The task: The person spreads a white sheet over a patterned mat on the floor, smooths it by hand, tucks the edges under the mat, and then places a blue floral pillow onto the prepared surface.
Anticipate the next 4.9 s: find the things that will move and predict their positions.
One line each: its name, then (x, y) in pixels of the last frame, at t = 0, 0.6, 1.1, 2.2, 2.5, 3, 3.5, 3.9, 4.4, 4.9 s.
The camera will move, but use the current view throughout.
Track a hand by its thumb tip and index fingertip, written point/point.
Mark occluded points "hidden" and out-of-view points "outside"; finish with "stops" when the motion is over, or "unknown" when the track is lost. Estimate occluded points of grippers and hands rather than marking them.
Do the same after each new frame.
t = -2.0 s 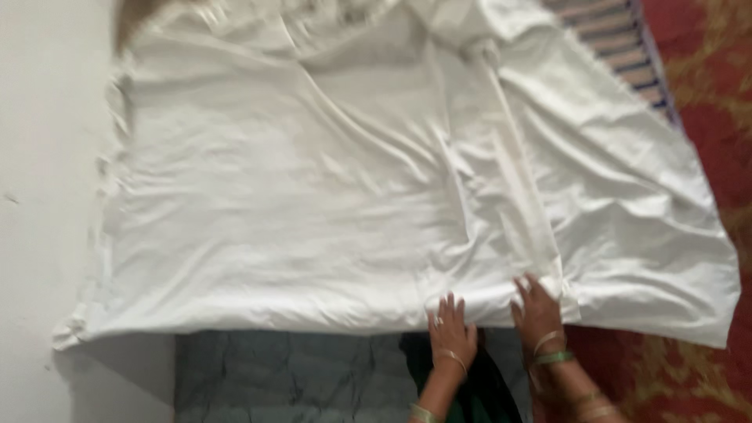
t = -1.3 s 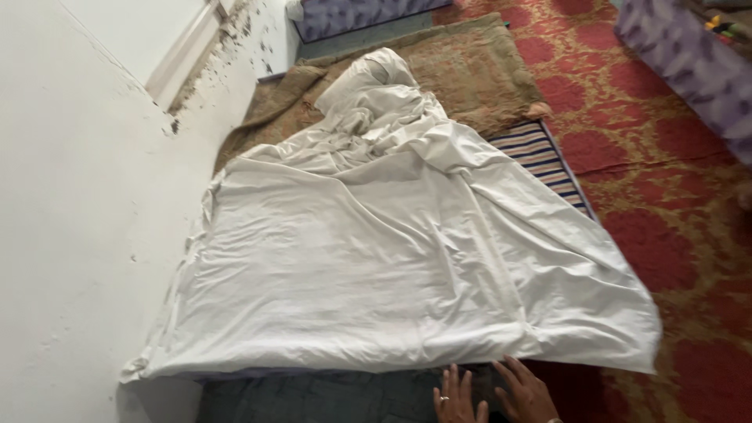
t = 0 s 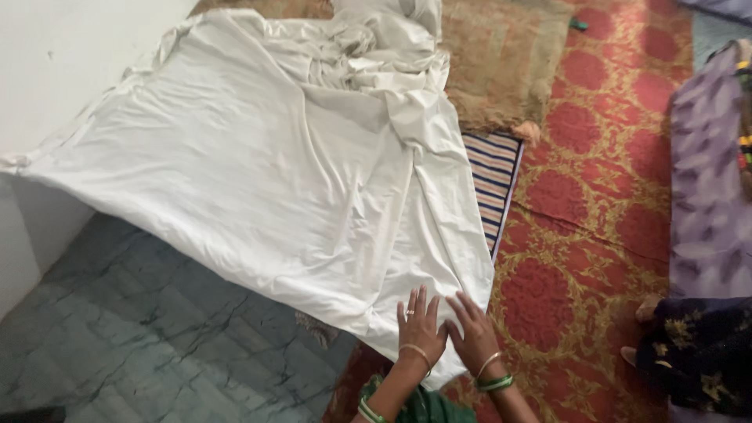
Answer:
white sheet: (311, 176) (311, 176) (311, 176) (311, 176) (311, 176) (311, 176) (399, 220) (401, 222) (411, 220) (422, 224)
left hand: (447, 330)/(435, 300) (486, 280)/(462, 263) (530, 289)/(505, 273) (556, 229)/(531, 222) (536, 223)/(513, 217) (502, 215)/(484, 214) (483, 220)/(468, 217) (476, 220)/(470, 218) (496, 214)/(490, 216) (532, 221)/(524, 216)
right hand: (448, 326)/(451, 301) (487, 268)/(477, 249) (525, 271)/(512, 254) (556, 210)/(541, 200) (531, 200)/(517, 192) (490, 187)/(482, 182) (467, 156)/(471, 149) (469, 151)/(468, 151) (506, 154)/(508, 152) (513, 150)/(520, 148)

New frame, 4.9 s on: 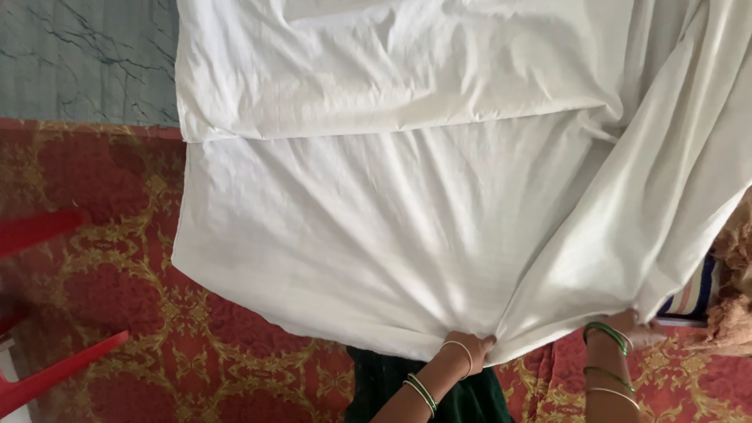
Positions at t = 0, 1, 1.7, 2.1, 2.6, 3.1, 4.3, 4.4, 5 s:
white sheet: (447, 165) (446, 168) (451, 170) (446, 177) (437, 170) (401, 177) (396, 166) (399, 166) (434, 159)
left hand: (480, 359)/(493, 340) (424, 279)/(426, 266) (451, 320)/(445, 309) (307, 226)/(290, 214) (242, 226)/(209, 220) (182, 273)/(189, 279) (183, 301)/(165, 307) (204, 281)/(191, 275) (453, 273)/(445, 244)
right hand: (653, 306)/(664, 318) (663, 263)/(669, 255) (682, 281)/(702, 277) (512, 256)/(526, 233) (426, 286)/(436, 258) (354, 305)/(351, 300) (326, 322)/(323, 314) (339, 305)/(337, 298) (499, 166)/(529, 154)

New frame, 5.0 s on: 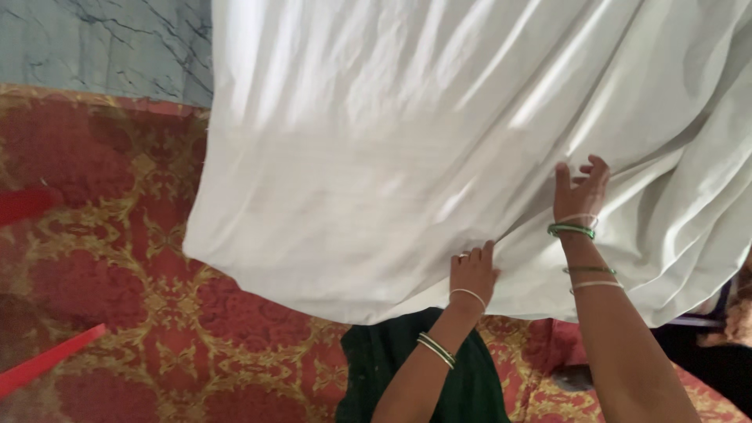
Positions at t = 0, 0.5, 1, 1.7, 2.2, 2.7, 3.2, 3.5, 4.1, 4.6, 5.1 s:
white sheet: (470, 153) (463, 157) (457, 181) (462, 180) (457, 181) (447, 186) (457, 179) (457, 179) (457, 179) (457, 179) (445, 192)
left hand: (498, 272)/(490, 241) (510, 299)/(522, 282) (514, 308)/(522, 287) (491, 298)/(494, 281) (448, 272)/(448, 259) (375, 274)/(366, 247) (352, 271)/(332, 244) (355, 272)/(334, 244) (361, 277)/(337, 244) (362, 277)/(337, 244) (308, 272)/(277, 264)
right hand: (557, 164)/(589, 153) (603, 162)/(614, 136) (603, 181)/(625, 156) (558, 212)/(584, 193) (493, 205)/(522, 184) (505, 243)/(540, 232) (468, 282)/(498, 266) (475, 285)/(503, 268) (474, 287)/(501, 270) (475, 287)/(503, 268) (492, 304)/(512, 292)

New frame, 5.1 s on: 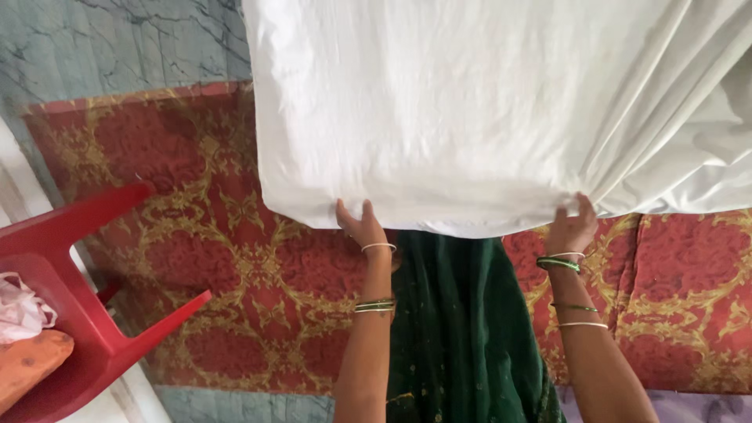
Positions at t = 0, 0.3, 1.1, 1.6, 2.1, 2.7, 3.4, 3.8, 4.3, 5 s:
white sheet: (493, 112) (488, 123) (481, 122) (482, 124) (473, 129) (448, 118) (478, 133) (470, 139) (477, 138) (489, 123)
left hand: (367, 201)/(338, 199) (330, 188)/(334, 200) (314, 184)/(308, 185) (312, 184)/(316, 182) (288, 177)/(293, 167) (252, 145)/(262, 123) (278, 190)/(268, 196) (280, 193)/(284, 200) (282, 206)/(268, 231) (258, 205)/(266, 209)
right hand: (560, 203)/(581, 188) (552, 184)/(547, 193) (524, 181)/(519, 200) (533, 180)/(520, 186) (562, 176)/(548, 176) (640, 126)/(626, 103) (562, 194)/(565, 188) (571, 185)/(574, 182) (574, 198)/(582, 197) (570, 196)/(583, 204)

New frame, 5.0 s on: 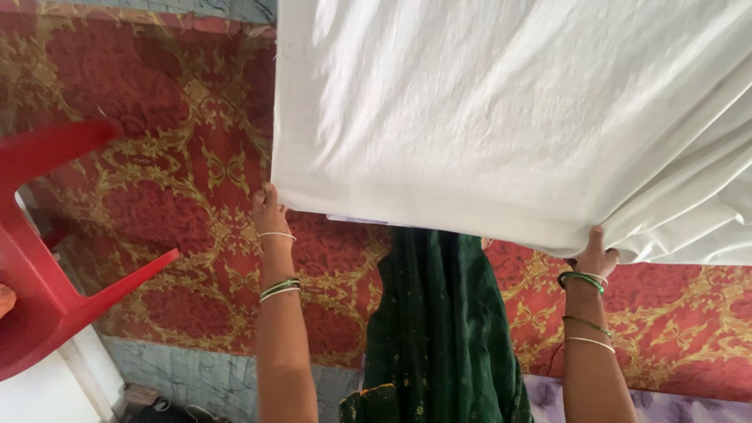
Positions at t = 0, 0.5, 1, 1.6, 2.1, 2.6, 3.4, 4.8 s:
white sheet: (505, 123) (517, 118) (519, 107) (519, 107) (519, 107) (503, 87) (537, 73) (687, 100)
left hand: (268, 186)/(275, 190) (283, 174)/(267, 179) (482, 214)/(487, 179) (481, 224)/(490, 189) (490, 225)/(498, 186) (649, 211)/(647, 159) (643, 219)/(645, 159) (656, 227)/(648, 158)
right hand: (593, 228)/(600, 236) (601, 236)/(631, 247) (539, 199)/(576, 177) (542, 211)/(574, 192) (551, 211)/(580, 189) (681, 204)/(678, 197) outside outside

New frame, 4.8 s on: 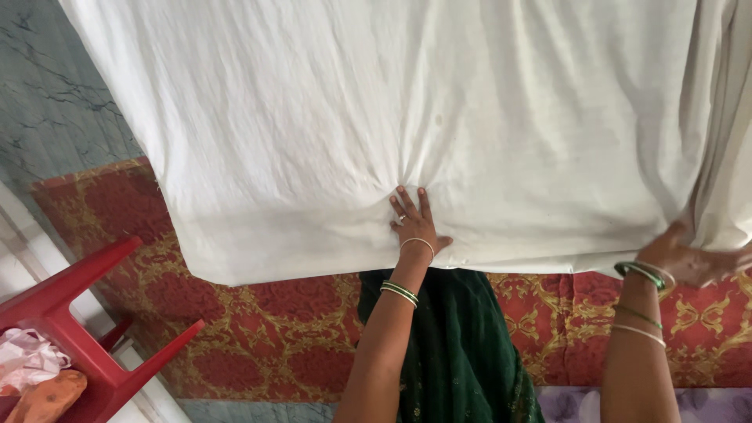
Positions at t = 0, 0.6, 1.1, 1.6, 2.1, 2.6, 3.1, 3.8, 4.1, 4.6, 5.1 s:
white sheet: (423, 135) (419, 132) (426, 139) outside stops
left hand: (451, 241)/(418, 187) (452, 238)/(418, 187) (452, 238)/(418, 187) (453, 239)/(427, 198) (517, 369)/(519, 343) outside outside outside outside outside outside
right hand: (690, 228)/(742, 245) (702, 101)/(713, 91) (613, 153)/(652, 132) (578, 232)/(609, 210) (524, 373)/(542, 346) outside outside outside outside outside outside

